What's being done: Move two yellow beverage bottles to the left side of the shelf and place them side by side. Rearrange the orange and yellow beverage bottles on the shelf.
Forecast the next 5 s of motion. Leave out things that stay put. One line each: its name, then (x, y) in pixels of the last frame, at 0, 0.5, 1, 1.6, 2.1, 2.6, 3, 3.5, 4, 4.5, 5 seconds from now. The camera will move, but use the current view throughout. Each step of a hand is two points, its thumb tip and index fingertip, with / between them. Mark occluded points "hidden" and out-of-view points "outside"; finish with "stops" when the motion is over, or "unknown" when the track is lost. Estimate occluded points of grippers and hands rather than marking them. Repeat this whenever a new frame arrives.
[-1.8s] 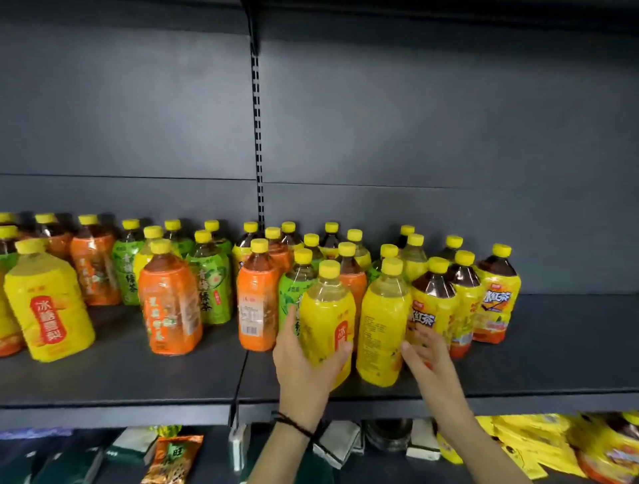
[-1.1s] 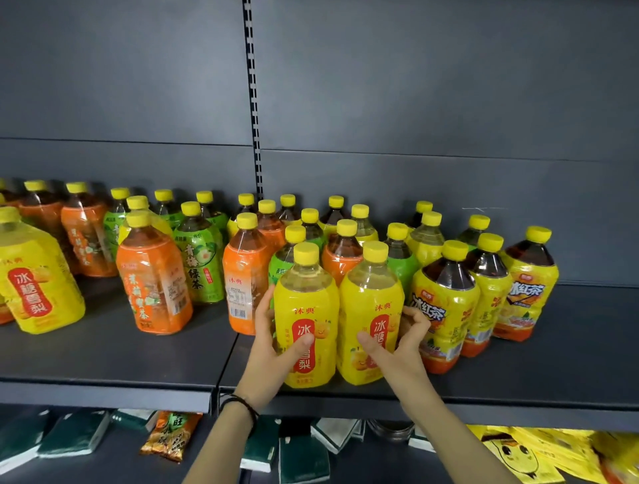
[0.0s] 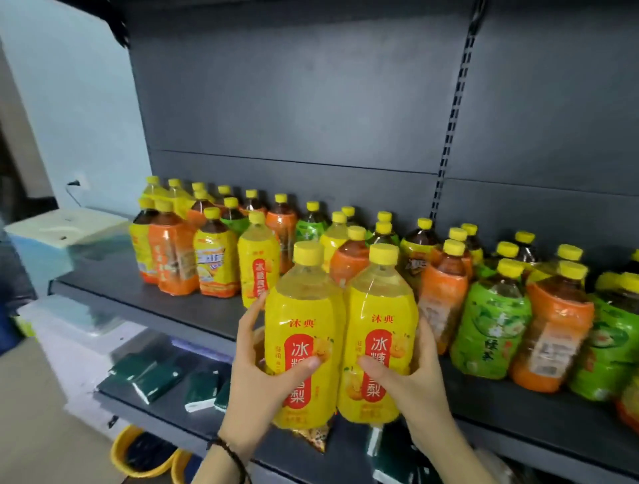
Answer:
yellow pear drink bottle: (304, 339) (56, 290) (30, 243) (45, 223) (96, 217) (125, 212) (131, 216) stops
yellow pear drink bottle: (377, 337) (158, 290) (106, 251) (91, 232) (130, 224) (138, 213) (147, 219) stops
yellow pear drink bottle: (260, 259) (260, 259) (260, 259) (260, 259) (260, 259) (260, 259) (260, 259) (260, 259) (260, 259) (252, 261) (241, 267)
left hand: (326, 368)/(271, 293) (74, 311)/(44, 256) (37, 254)/(24, 223) (43, 230)/(53, 211) (93, 221)/(103, 206) (123, 214)/(127, 202) (125, 231)/(126, 216) (115, 252)/(115, 249) (148, 260)/(151, 250) (173, 268)/(168, 253) (200, 294)/(205, 278)
right hand: (354, 368)/(401, 305) (134, 314)/(192, 263) (92, 264)/(130, 232) (77, 242)/(117, 220) (116, 230)/(158, 215) (128, 219)/(160, 209) (136, 238)/(161, 222) (138, 268)/(135, 262) (212, 273)/(234, 268) (218, 264)/(276, 263) (215, 283)/(259, 268)

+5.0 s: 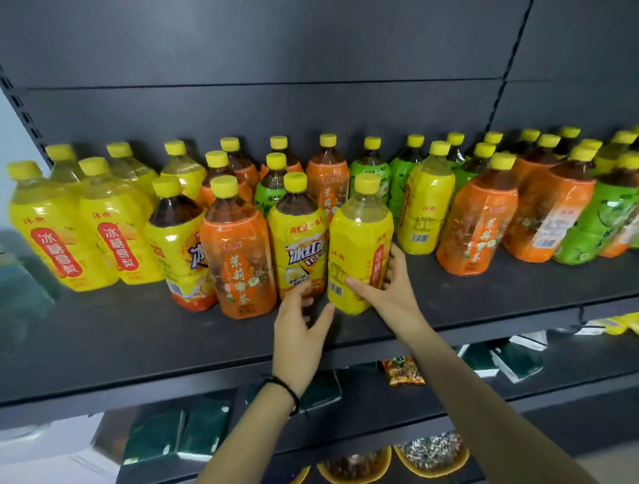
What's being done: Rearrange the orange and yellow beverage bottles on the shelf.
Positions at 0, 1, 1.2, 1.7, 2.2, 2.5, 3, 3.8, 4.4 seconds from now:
yellow pear drink bottle: (358, 247) (364, 223) (369, 222) (376, 228) (379, 256) (333, 278) (75, 332) (23, 294) (44, 285)
yellow pear drink bottle: (425, 202) (437, 198) (436, 196) (440, 216) (450, 250) (407, 271) (170, 317) (119, 270) (185, 251)
orange jasmine tea bottle: (238, 250) (238, 250) (238, 250) (238, 250) (238, 250) (238, 250) (238, 250) (238, 250) (281, 276)
yellow-label iced tea bottle: (181, 247) (181, 247) (181, 247) (181, 247) (181, 247) (181, 247) (181, 247) (181, 247) (257, 236)
yellow-label iced tea bottle: (299, 239) (299, 239) (299, 239) (299, 239) (299, 239) (299, 239) (299, 239) (299, 239) (327, 218)
left hand: (331, 304)/(315, 280) (398, 248)/(345, 232) (397, 236)/(349, 219) (399, 238)/(360, 214) (405, 271)/(354, 238) (362, 291)/(308, 257) (88, 348)/(57, 309) (21, 313)/(9, 277) (43, 301)/(30, 266)
right hand: (344, 280)/(379, 240) (410, 216)/(456, 195) (408, 213)/(455, 196) (427, 238)/(456, 203) (439, 277)/(461, 230) (400, 303)/(413, 249) (155, 352)/(200, 280) (88, 296)/(150, 242) (157, 267)/(224, 230)

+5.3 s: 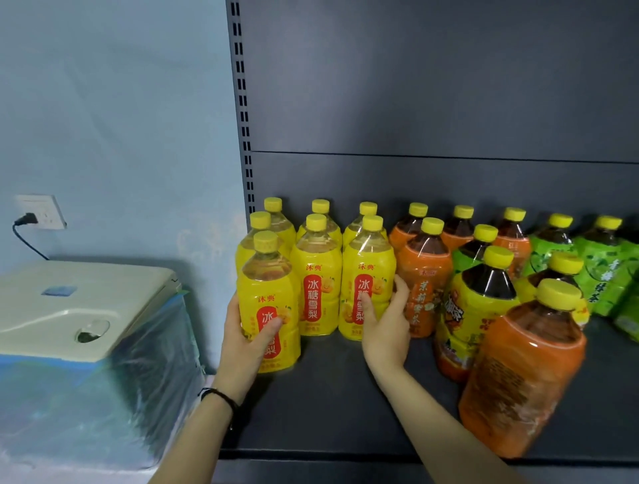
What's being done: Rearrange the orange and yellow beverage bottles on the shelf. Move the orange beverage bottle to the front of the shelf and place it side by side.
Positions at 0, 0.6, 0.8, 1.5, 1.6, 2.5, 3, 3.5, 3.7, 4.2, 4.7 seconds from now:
orange jasmine tea bottle: (522, 371) (522, 371) (522, 371) (523, 373) (512, 373) (435, 330) (475, 319) (467, 314) (460, 314) stops
yellow-label iced tea bottle: (475, 314) (475, 314) (475, 314) (475, 314) (475, 314) (475, 314) (475, 314) (548, 314) (542, 314) (567, 301) (565, 302)
yellow-label iced tea bottle: (559, 284) (559, 284) (559, 284) (559, 284) (559, 284) (546, 319) (599, 313) (609, 310) (615, 304) outside outside
left hand: (283, 319)/(257, 288) (281, 332)/(255, 293) (254, 355)/(246, 344) (554, 431)/(485, 331) (565, 429)/(482, 335) (498, 368)/(423, 316) (528, 345)/(448, 299) (523, 348)/(441, 302) (513, 348)/(437, 303) (515, 354)/(440, 306) (488, 348)/(454, 309)
right hand: (364, 292)/(395, 276) (387, 335)/(382, 319) (409, 384)/(402, 373) (534, 400)/(559, 337) (531, 399)/(541, 331) (510, 349)/(569, 316) (556, 344)/(617, 308) (503, 358)/(578, 319) (496, 341)/(566, 302) (534, 321)/(595, 290) outside

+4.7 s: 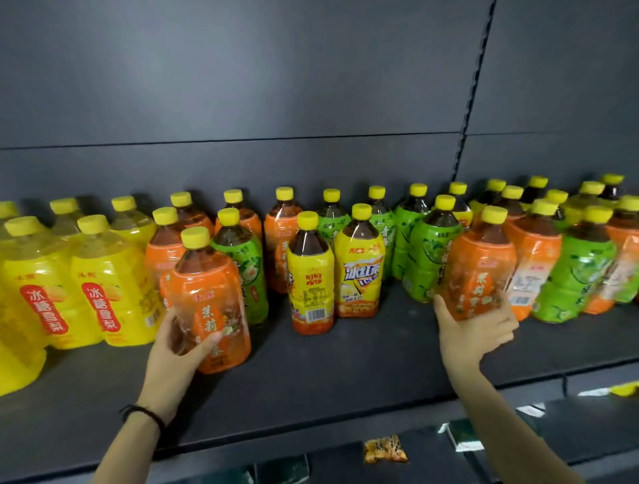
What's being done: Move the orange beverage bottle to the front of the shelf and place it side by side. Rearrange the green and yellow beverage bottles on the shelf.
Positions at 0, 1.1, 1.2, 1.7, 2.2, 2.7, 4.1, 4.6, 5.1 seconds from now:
orange jasmine tea bottle: (208, 302) (169, 304) (164, 301) stops
orange jasmine tea bottle: (477, 269) (242, 324) (213, 324) (172, 335) (177, 337) (223, 318) (243, 266) stops
green tea bottle: (243, 267) (243, 267) (243, 267) (237, 264) (247, 291) (354, 307) (426, 284) (412, 261) (403, 248)
left hand: (220, 333)/(193, 298) (179, 332)/(152, 299) (176, 330)/(154, 298) (187, 370)/(145, 299) (186, 371)/(159, 328) (248, 350)/(188, 312) (342, 308)/(288, 275) (337, 299)/(286, 273) (334, 303)/(287, 280)
right hand: (433, 297)/(495, 294) (212, 379)/(270, 308) (187, 379)/(243, 307) (223, 281)/(267, 254) (223, 309)/(267, 279) (338, 317)/(372, 292) (411, 296)/(455, 273) (398, 277)/(427, 261) (392, 277)/(421, 249)

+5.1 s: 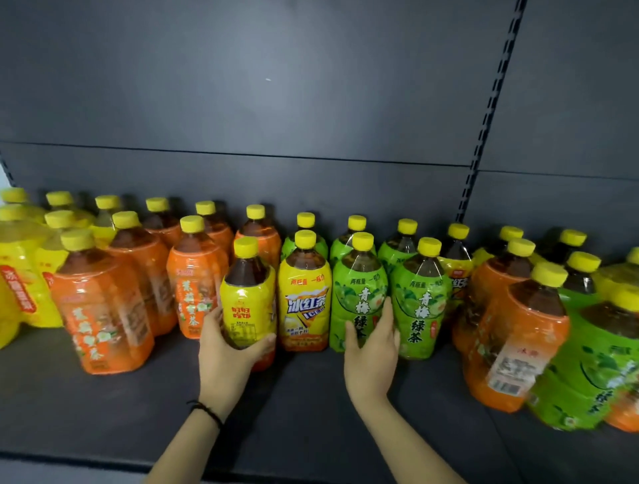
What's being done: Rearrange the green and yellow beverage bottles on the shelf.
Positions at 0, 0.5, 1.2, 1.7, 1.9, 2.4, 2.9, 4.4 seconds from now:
yellow-label iced tea bottle: (248, 304) (245, 314) (230, 318) (228, 351) (261, 355) (344, 336) (349, 328) (347, 324)
yellow-label iced tea bottle: (304, 293) (306, 291) (283, 293) (314, 344) (342, 354) (422, 328) stops
green tea bottle: (357, 293) (361, 272) stops
orange jasmine tea bottle: (517, 339) (517, 339) (517, 339) (517, 339) (517, 339) (510, 331) (523, 374) (409, 374)
left hand: (275, 339)/(232, 304) (254, 355)/(232, 307) (241, 349)/(221, 303) (244, 392)/(228, 334) (277, 393)/(259, 331) (360, 370)/(328, 318) (343, 386)/(319, 348) (457, 453)/(407, 380)
right hand: (350, 322)/(391, 297) (296, 329)/(334, 290) (274, 316)/(306, 291) (308, 379)/(346, 345) (339, 392)/(374, 359) (466, 351)/(552, 356) (505, 408)/(577, 377) (465, 306)/(524, 313)

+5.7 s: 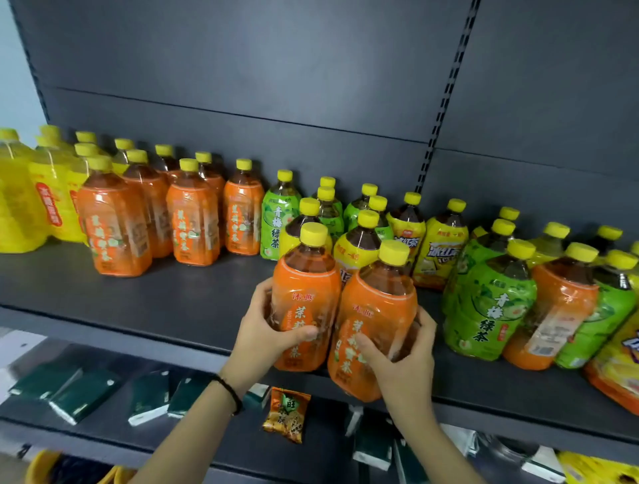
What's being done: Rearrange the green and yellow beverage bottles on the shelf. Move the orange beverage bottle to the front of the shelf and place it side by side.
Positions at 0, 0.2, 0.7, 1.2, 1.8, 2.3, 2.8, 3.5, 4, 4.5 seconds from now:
yellow-label iced tea bottle: (298, 230) (298, 230) (298, 230) (298, 230) (298, 230) (298, 230) (298, 230) (298, 230) (305, 256) (358, 278)
yellow-label iced tea bottle: (357, 247) (357, 247) (357, 247) (357, 247) (357, 247) (357, 247) (357, 247) (357, 247) (358, 268) (416, 287)
orange jasmine tea bottle: (304, 299) (242, 292) (165, 257) (155, 235) (160, 224) (161, 226) (169, 218) (169, 218) hidden hidden
orange jasmine tea bottle: (372, 322) (317, 316) (238, 271) (232, 241) (237, 222) stops
left hand: (318, 332)/(288, 280) (258, 324)/(230, 273) (186, 280)/(157, 242) (166, 257)/(140, 234) (168, 242)/(144, 222) (177, 258)/(144, 237) (193, 303)/(190, 308) (324, 299)/(286, 274) (313, 279)/(285, 259) (363, 310)/(332, 282)
right hand: (352, 337)/(407, 301) (290, 331)/(350, 292) (211, 285)/(265, 251) (216, 250)/(258, 236) (225, 230)/(261, 218) (222, 248)/(257, 224) (270, 305)/(264, 300) (411, 337)/(418, 316) (337, 289)/(388, 265) (396, 311)/(446, 287)

